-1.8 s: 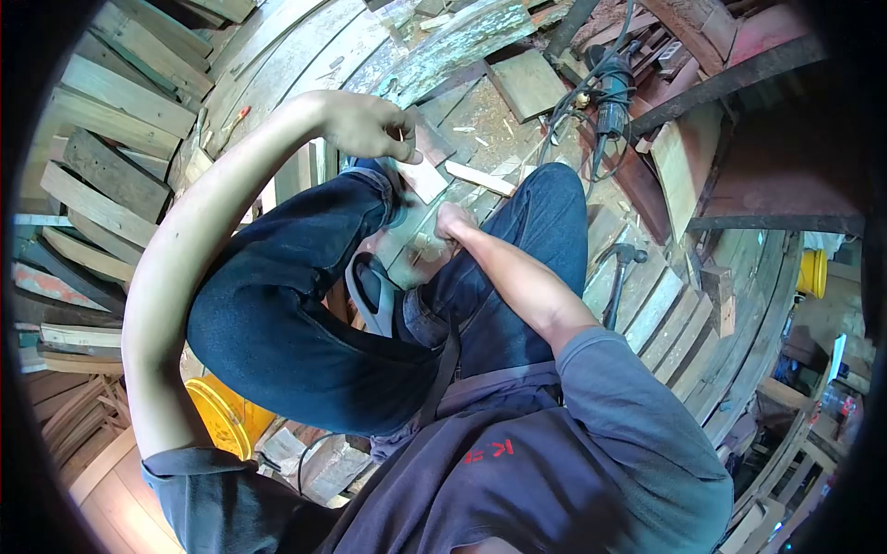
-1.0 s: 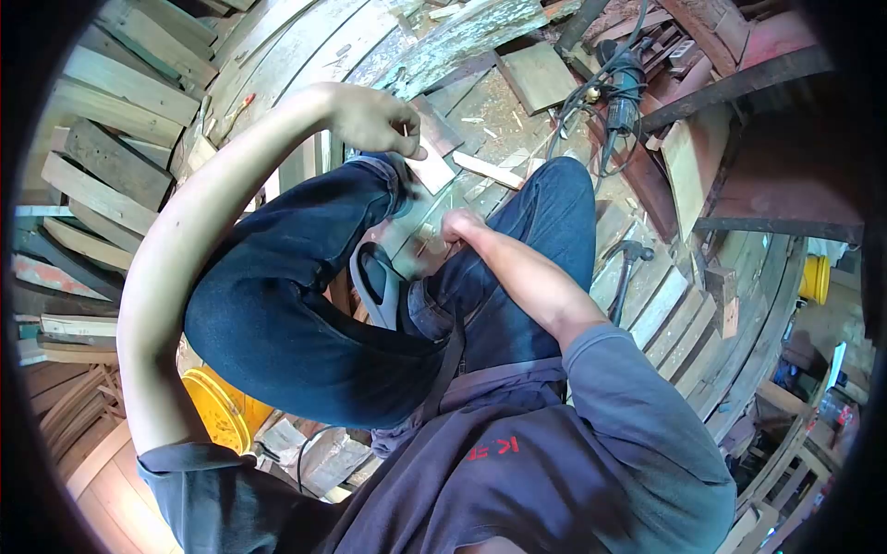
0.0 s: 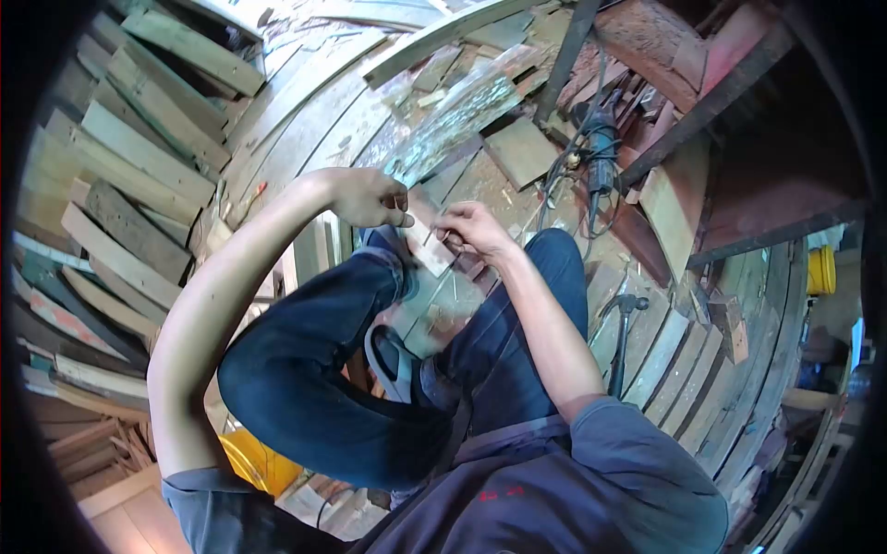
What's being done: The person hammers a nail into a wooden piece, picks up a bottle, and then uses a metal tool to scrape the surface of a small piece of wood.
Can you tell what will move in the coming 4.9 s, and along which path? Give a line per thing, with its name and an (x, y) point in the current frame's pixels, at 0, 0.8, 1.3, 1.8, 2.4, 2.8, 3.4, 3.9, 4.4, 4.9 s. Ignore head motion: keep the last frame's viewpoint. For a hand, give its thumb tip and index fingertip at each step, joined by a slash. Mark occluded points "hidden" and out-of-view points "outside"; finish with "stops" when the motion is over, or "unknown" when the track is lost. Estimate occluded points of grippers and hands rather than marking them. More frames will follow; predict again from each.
claw hammer: (622, 339) (622, 339) (622, 339) (625, 352) (650, 380) (658, 378) (643, 366) (635, 364) (633, 360) (646, 360)
long metal nail: (431, 233) (620, 237) (648, 280) (630, 278) (630, 300) stops
left hand: (409, 226)/(396, 211) (587, 238)/(588, 229) (630, 270)/(634, 268) (625, 280)/(627, 275) (619, 290)/(619, 285) (616, 299)/(618, 295) (617, 297)/(618, 291) (612, 300)/(612, 291) stops
right hand: (438, 224)/(435, 227) (639, 249)/(633, 249) (668, 289)/(664, 290) (617, 373)/(629, 373) (641, 391)/(636, 399) (650, 387)/(643, 396) (636, 377)/(631, 388) (630, 377)/(626, 383) (629, 371)/(625, 376) (640, 369)/(635, 375)

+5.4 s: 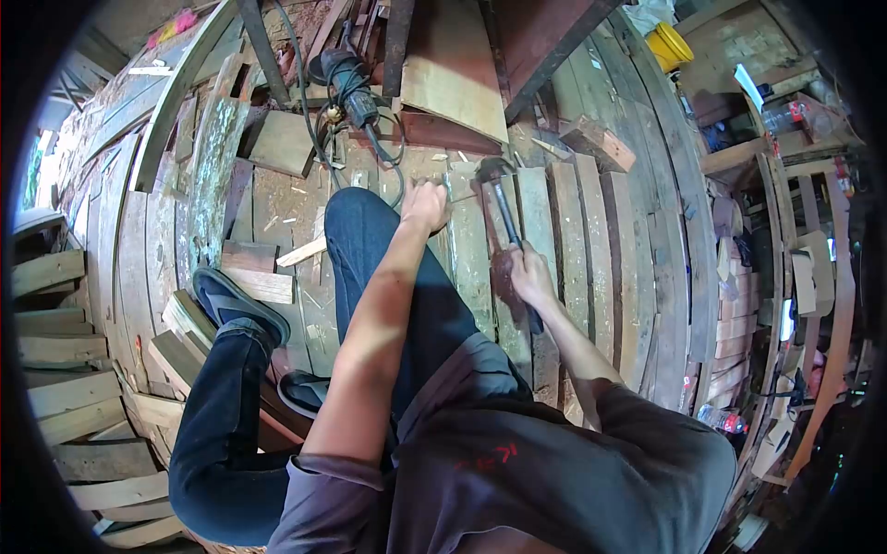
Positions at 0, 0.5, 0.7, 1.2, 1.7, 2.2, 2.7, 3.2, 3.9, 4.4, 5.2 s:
claw hammer: (513, 235) (508, 241) (522, 234) (498, 243) (514, 241) (510, 239) (509, 241) (508, 245) (503, 248) (496, 242) (348, 250)
long metal nail: (462, 198) (460, 200) (461, 199) (461, 200) (462, 200) (460, 198) (413, 161) (407, 165) (250, 131) (251, 233) (276, 247)
left hand: (448, 206)/(436, 195) (447, 204)/(438, 197) (447, 203)/(439, 196) (446, 201)/(439, 196) (447, 203)/(438, 197) (449, 207)/(439, 198) (413, 165)/(406, 163) (416, 164)/(411, 160) (255, 140)/(253, 136) (254, 235)/(252, 232) (281, 248)/(279, 243)
right hand: (514, 246)/(517, 253) (512, 249)/(513, 258) (527, 243)/(519, 256) (502, 254)/(505, 259) (514, 249)/(516, 257) (513, 247)/(512, 264) (510, 248)/(512, 259) (508, 249)/(506, 259) (497, 252)/(496, 268) (489, 242)/(491, 260) (350, 267)/(365, 280)

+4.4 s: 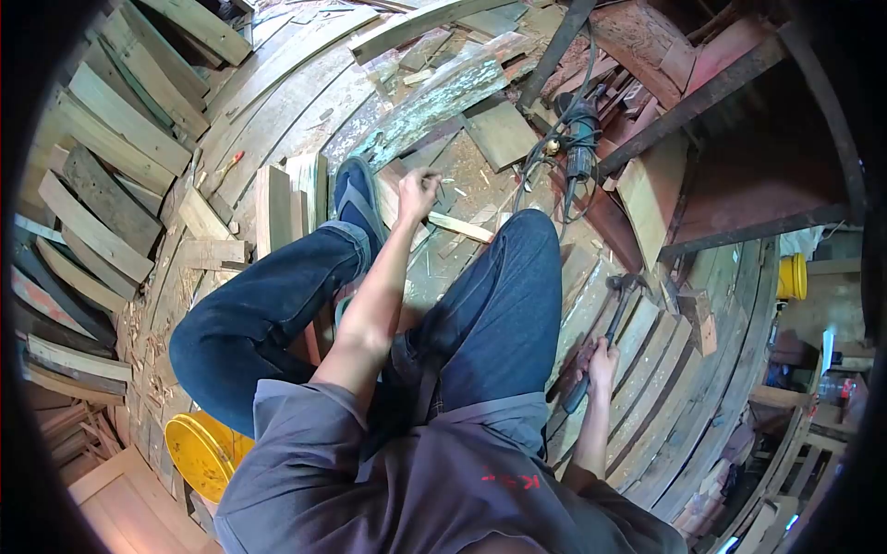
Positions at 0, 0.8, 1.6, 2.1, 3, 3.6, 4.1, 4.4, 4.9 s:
claw hammer: (607, 337) (537, 260) (534, 270) (535, 271) (531, 267) stops
long metal nail: (437, 175) (447, 203) hidden hidden (401, 182) (400, 178) (406, 192) stops
pale wooden stick: (460, 227) (460, 227) (471, 230) (477, 213) stops
thin brownish wood strip: (477, 220) (477, 220) (477, 220) (465, 211) (439, 190) stops
left hand: (439, 178)/(437, 174) (451, 207)/(451, 202) (460, 238)/(449, 229) (466, 237)/(447, 230) (410, 188)/(402, 188) (408, 180)/(409, 173) (413, 191)/(412, 185) stops
right hand: (602, 334)/(594, 346) (529, 273)/(529, 291) (528, 278)/(528, 293) stops

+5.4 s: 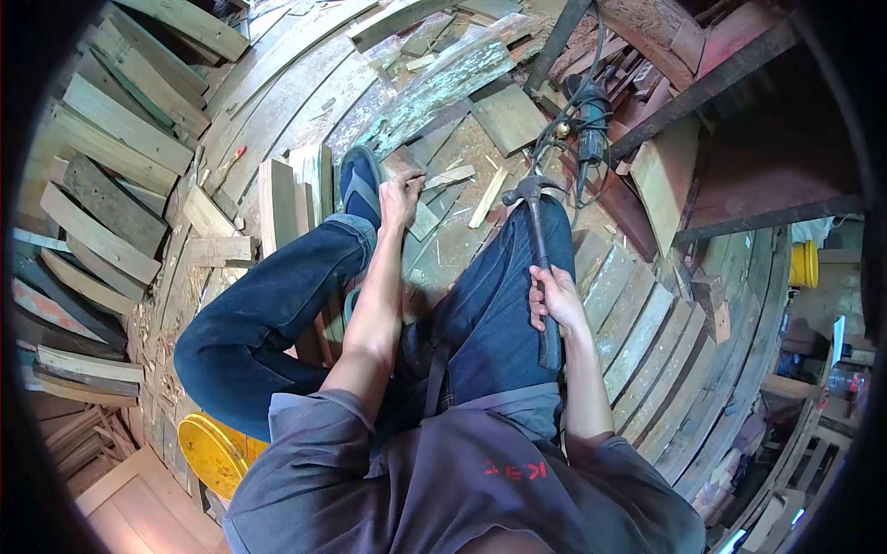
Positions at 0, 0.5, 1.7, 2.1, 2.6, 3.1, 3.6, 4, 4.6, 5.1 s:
claw hammer: (542, 256) (524, 247) (451, 217) (445, 210) (445, 209) (449, 205) (443, 207) (445, 206) stops
right hand: (533, 268)/(538, 281) (517, 265)/(521, 276) (448, 221)/(460, 236) (442, 217)/(453, 229) (442, 216)/(454, 227) (447, 216)/(457, 229) (439, 220)/(453, 232) (442, 219)/(454, 229) (451, 216)/(459, 230) (447, 215)/(457, 228)

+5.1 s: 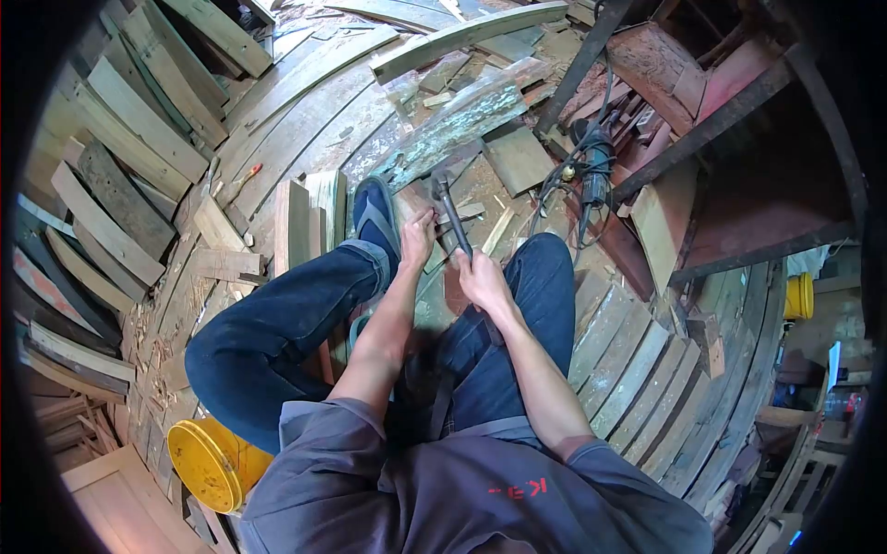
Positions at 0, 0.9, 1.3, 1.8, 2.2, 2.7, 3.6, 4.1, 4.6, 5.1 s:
claw hammer: (463, 242) (459, 243) (462, 251) (488, 247) (481, 248) (477, 248) (445, 222) (448, 229) (451, 236) (454, 242)
left hand: (434, 219)/(434, 213) (433, 223)/(434, 217) (435, 224)/(434, 217) (435, 198)/(431, 194) (434, 213)/(429, 199) (425, 220)/(421, 214) stops
right hand: (459, 250)/(467, 263) (457, 253)/(467, 264) (457, 254)/(468, 269) (481, 247)/(482, 265) (475, 251)/(479, 273) (474, 251)/(478, 275) (443, 236)/(455, 249) (444, 239)/(457, 247) (447, 241)/(461, 254) (451, 250)/(469, 261)

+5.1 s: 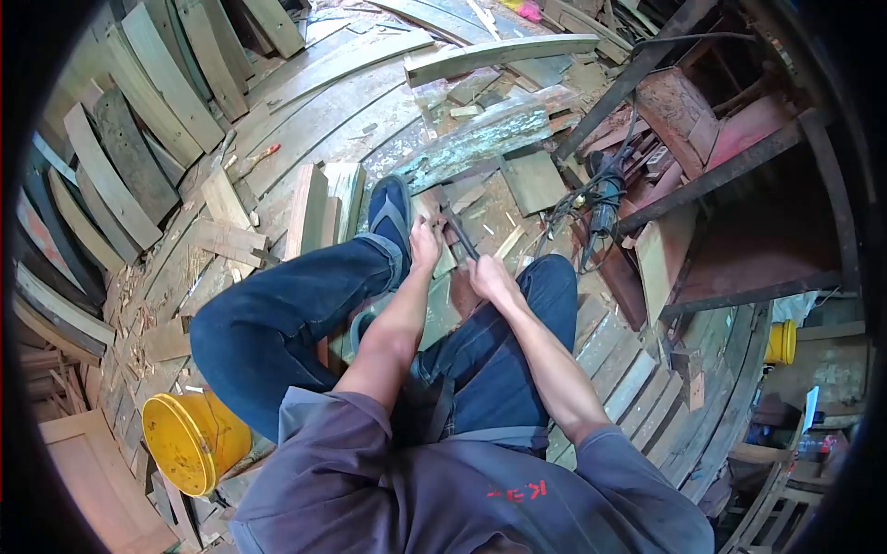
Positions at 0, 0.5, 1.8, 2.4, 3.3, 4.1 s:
claw hammer: (470, 251) (477, 230) (473, 239) (476, 232) (502, 237) (520, 237)
long metal nail: (435, 223) (435, 223) (436, 223) (435, 224) (436, 220) (433, 205)
left hand: (439, 226)/(438, 219) (439, 225)/(435, 221) (443, 223)/(438, 221) (440, 224)/(436, 221) (442, 232)/(437, 220) (436, 201)/(434, 212)
right hand: (467, 257)/(481, 271) (474, 237)/(477, 252) (466, 237)/(479, 255) (470, 233)/(482, 248) (502, 237)/(498, 259) (521, 234)/(514, 255)

